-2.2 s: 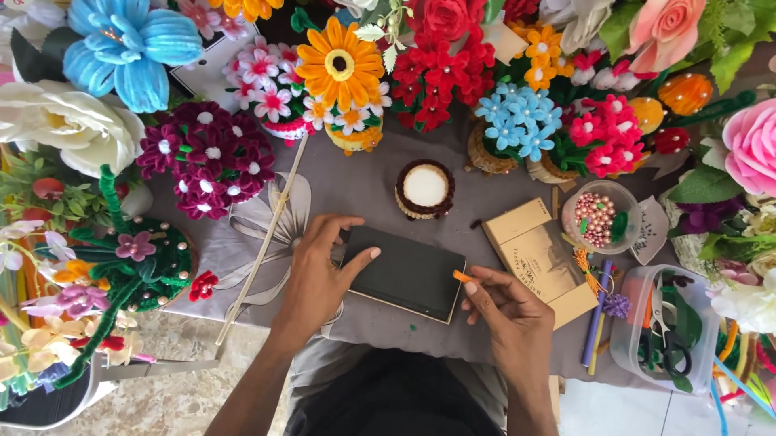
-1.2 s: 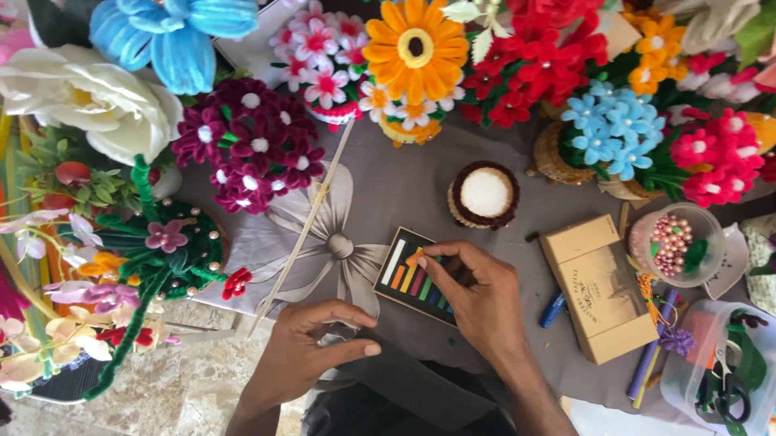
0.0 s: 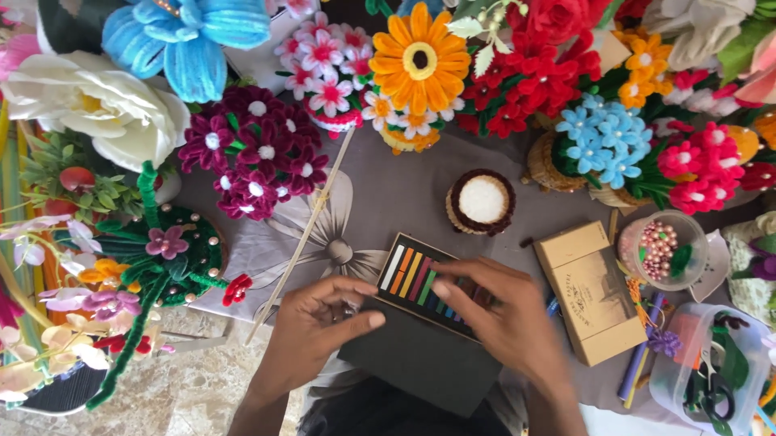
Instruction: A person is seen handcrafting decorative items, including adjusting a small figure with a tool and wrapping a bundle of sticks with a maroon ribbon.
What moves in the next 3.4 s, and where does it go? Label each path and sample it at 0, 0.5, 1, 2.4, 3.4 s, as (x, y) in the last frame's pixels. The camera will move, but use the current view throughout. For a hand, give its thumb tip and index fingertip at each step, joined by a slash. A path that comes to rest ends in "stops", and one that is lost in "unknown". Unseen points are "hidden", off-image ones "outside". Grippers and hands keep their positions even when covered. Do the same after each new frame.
black foam cover sheet: (421, 357) (454, 298) (454, 292) hidden hidden
tray of colored pastels: (434, 285) (434, 285) (441, 294) (394, 257) (434, 295)
tan cardboard pastel box sleeve: (589, 292) (586, 282) (584, 283) (443, 293) (441, 294)
left hand: (380, 318)/(377, 295) (425, 270)/(418, 244) (420, 262)/(415, 235) (404, 275)/(388, 236) (419, 291)/(393, 239)
right hand: (438, 286)/(427, 271) (571, 310)/(628, 273) (568, 317)/(628, 275) (449, 339)/(473, 264) (461, 344)/(490, 269)

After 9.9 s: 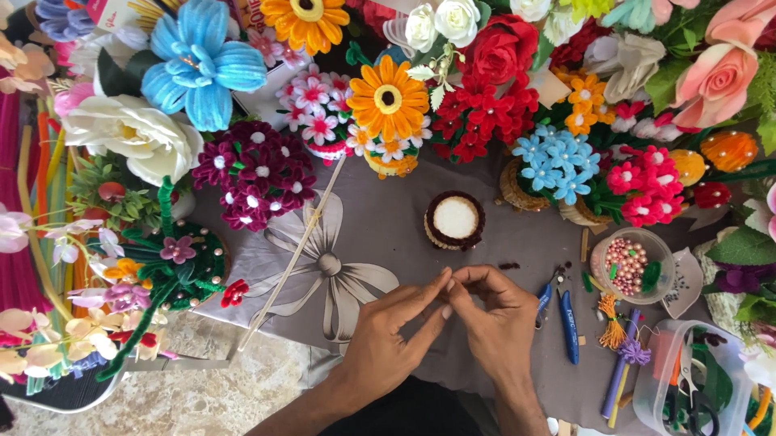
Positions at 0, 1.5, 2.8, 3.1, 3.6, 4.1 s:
small maroon-rimmed pot with white top: (455, 220) (455, 220) (425, 205) stops
left hand: (447, 313)/(449, 272) (365, 386)/(372, 396) outside outside outside outside
right hand: (451, 280)/(447, 282) (425, 319)/(436, 309) (410, 233)/(446, 188) (405, 232)/(456, 187) (403, 239)/(454, 190) (408, 239)/(456, 191)

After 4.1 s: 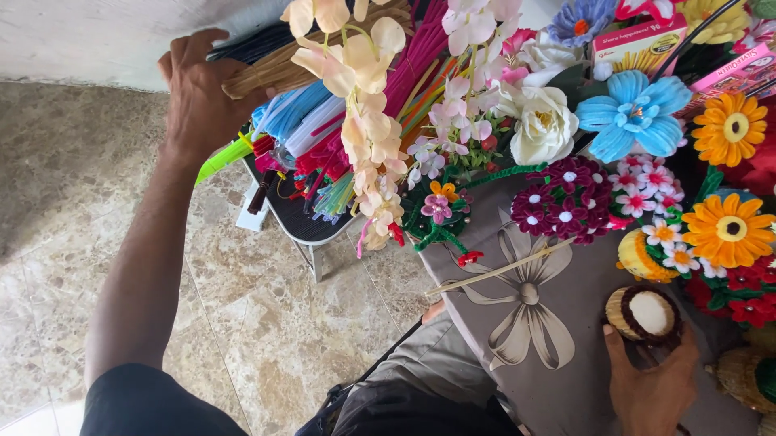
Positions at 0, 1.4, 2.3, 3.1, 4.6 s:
bundle of tan pipe cleaners: (285, 69) (289, 37) (314, 29) (317, 86) (317, 86)
left hand: (275, 97)/(245, 68) (268, 64)/(257, 46) (263, 69)/(262, 68) (238, 67)/(238, 71) (255, 82)/(250, 66)

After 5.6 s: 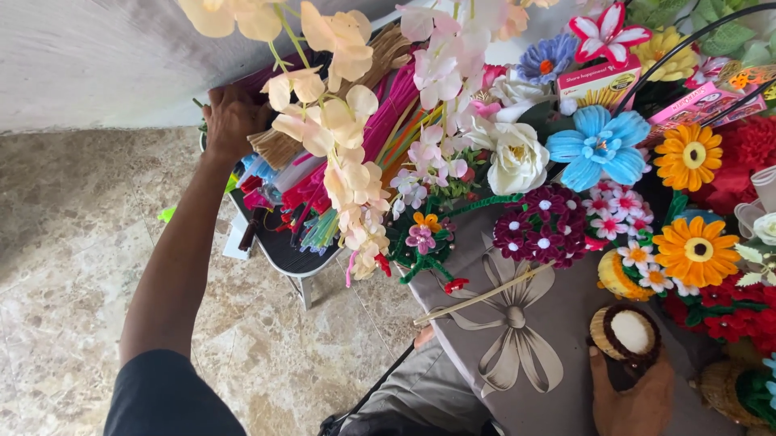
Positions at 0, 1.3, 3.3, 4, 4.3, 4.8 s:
bundle of maroon pipe cleaners: (257, 82) (261, 85) hidden outside outside (561, 419)
left hand: (269, 105)/(259, 118) (252, 112)/(237, 96) unknown
right hand: (594, 349)/(662, 348) (595, 356)/(662, 348) outside/(690, 395) outside outside outside

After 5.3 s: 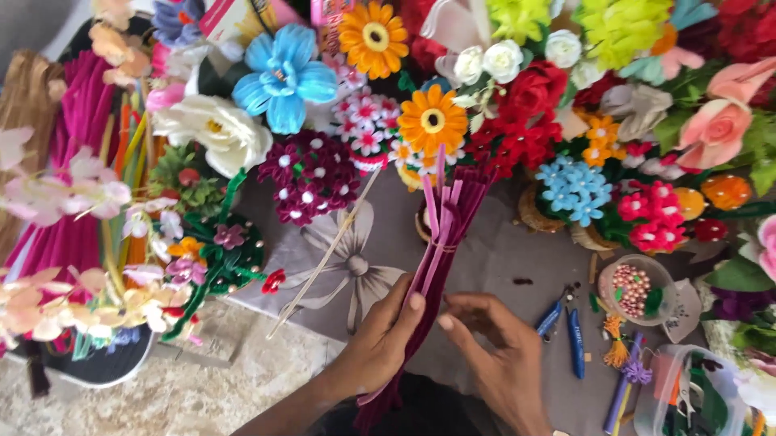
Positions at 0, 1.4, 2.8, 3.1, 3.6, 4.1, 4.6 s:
bundle of maroon pipe cleaners: (424, 291) (463, 265) (455, 278) (453, 279) (440, 281) (401, 290) (375, 310)
single maroon pipe cleaner: hidden hidden (463, 307) (467, 308) (466, 304) (464, 308) (395, 339)
left hand: (423, 295)/(445, 294) (462, 257)/(483, 252) (449, 263)/(466, 278) (451, 269)/(449, 299) (441, 277)/(444, 301) (405, 291)/(423, 303) (372, 310)/(378, 328)
right hand: (444, 316)/(446, 303) (468, 292)/(473, 299) (465, 293)/(455, 294) (466, 300)/(456, 309) (463, 305)/(453, 316) (471, 307)/(461, 328) (394, 361)/(405, 376)

